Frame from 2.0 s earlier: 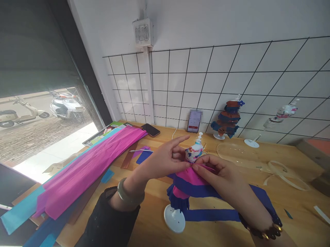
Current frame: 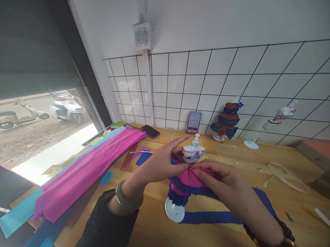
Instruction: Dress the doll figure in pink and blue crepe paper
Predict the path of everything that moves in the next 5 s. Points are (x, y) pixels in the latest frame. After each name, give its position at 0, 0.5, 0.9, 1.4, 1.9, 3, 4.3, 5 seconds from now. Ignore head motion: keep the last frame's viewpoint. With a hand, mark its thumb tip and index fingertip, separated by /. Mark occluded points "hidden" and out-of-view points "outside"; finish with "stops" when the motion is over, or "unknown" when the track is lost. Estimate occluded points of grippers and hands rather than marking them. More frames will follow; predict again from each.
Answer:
doll figure on white stand in pink and blue crepe paper dress: (186, 178) (186, 179) (187, 179) (187, 179) (180, 174) (183, 174) (192, 178) (197, 176)
left hand: (191, 169)/(190, 136) (190, 168)/(188, 135) (191, 166)/(188, 135) (194, 165)/(189, 135) (182, 149)/(174, 133) (182, 148)/(179, 136) (195, 164)/(188, 131) (192, 167)/(189, 132)
right hand: (193, 170)/(188, 173) (192, 167)/(190, 172) (193, 166)/(192, 172) (192, 165)/(193, 169) (193, 175)/(183, 163) (203, 155)/(201, 151) (196, 161)/(199, 147) (198, 159)/(199, 146)

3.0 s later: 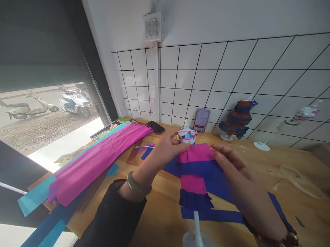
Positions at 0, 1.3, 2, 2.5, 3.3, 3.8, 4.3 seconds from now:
doll figure on white stand in pink and blue crepe paper dress: (192, 170) (201, 175) (207, 173) (223, 204) (197, 175) (193, 172) (197, 180)
left hand: (192, 145)/(188, 132) (206, 161)/(198, 127) (202, 164)/(200, 128) (212, 164)/(206, 131) (192, 142)/(177, 116) (191, 139)/(175, 116) (207, 154)/(193, 125)
right hand: (215, 152)/(211, 149) (206, 158)/(210, 145) (208, 157)/(209, 143) (215, 170)/(203, 164) (219, 165)/(211, 154) (204, 173)/(195, 157) (194, 168)/(191, 166)

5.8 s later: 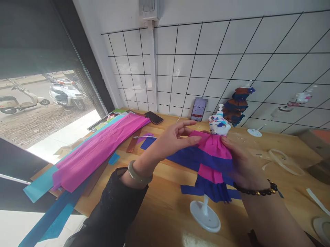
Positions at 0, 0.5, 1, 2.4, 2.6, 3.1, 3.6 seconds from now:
doll figure on white stand in pink and blue crepe paper dress: (213, 158) (199, 152) (209, 148) (208, 145) (206, 149) (200, 152) (191, 153)
left hand: (202, 139)/(198, 123) (201, 142)/(199, 123) (193, 147)/(208, 139) (186, 137)/(196, 130) (196, 134)/(197, 133) (206, 137)/(199, 127) (208, 142)/(194, 122)
right hand: (218, 138)/(208, 135) (205, 142)/(200, 139) (217, 130)/(210, 130) (217, 131)/(213, 132) (211, 134)/(208, 134) (204, 139)/(200, 136) (194, 145)/(188, 140)

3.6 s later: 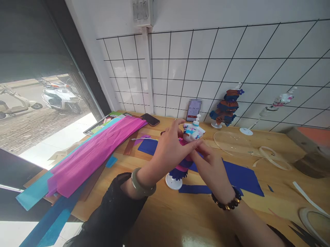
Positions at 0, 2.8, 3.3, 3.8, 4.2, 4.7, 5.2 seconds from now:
doll figure on white stand in pink and blue crepe paper dress: (186, 152) (171, 139) (175, 148) (181, 156) (186, 158) stops
small black scissors: (301, 233) hidden (229, 208) (223, 212) stops
left hand: (201, 142)/(187, 123) (166, 119)/(168, 124) (170, 118)/(175, 117) (179, 132)/(189, 127) (185, 142)/(194, 128) (185, 142)/(193, 130) (191, 153)/(198, 130)

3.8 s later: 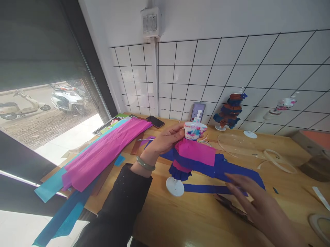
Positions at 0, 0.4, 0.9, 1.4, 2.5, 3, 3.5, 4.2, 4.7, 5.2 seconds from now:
doll figure on white stand in pink and blue crepe paper dress: (188, 154) (192, 155) (192, 155) (192, 155) (193, 156) (194, 156) (194, 155) (194, 153) (194, 154) (191, 152)
left hand: (186, 132)/(195, 127) (191, 141)/(200, 128) (191, 141)/(199, 130) (197, 151)/(203, 131) (197, 150)/(204, 129) (199, 149)/(206, 130) (203, 147)/(207, 133) (203, 150)/(207, 125) (203, 150)/(207, 132) (193, 144)/(198, 126)
right hand: (230, 186)/(224, 178) (200, 152)/(204, 155) (200, 154)/(201, 154) (201, 150)/(202, 149) (201, 153)/(197, 152) (201, 150)/(202, 151) (201, 148)/(203, 151) (201, 147)/(204, 149) (201, 147)/(203, 151) (217, 149)/(214, 151)

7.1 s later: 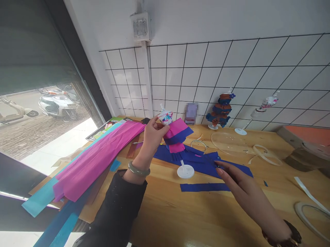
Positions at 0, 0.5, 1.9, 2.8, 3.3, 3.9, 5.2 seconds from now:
doll figure on white stand in pink and blue crepe paper dress: (174, 137) (181, 140) (183, 141) (184, 141) (183, 140) (183, 140) (178, 135)
small black scissors: (216, 165) (200, 154) (194, 153) (194, 153) (193, 154) (191, 153) (193, 150)
left hand: (171, 126)/(166, 117) (176, 128)/(171, 118) (180, 130)/(176, 120) (180, 131)/(175, 116) (179, 130)/(175, 116) (179, 130)/(175, 116) (172, 125)/(168, 114)
right hand: (217, 171)/(213, 164) (202, 156)/(198, 155) (197, 153)/(195, 155) (199, 153)/(196, 156) (198, 154)/(197, 158) (198, 153)/(195, 154) (200, 155)/(194, 155)

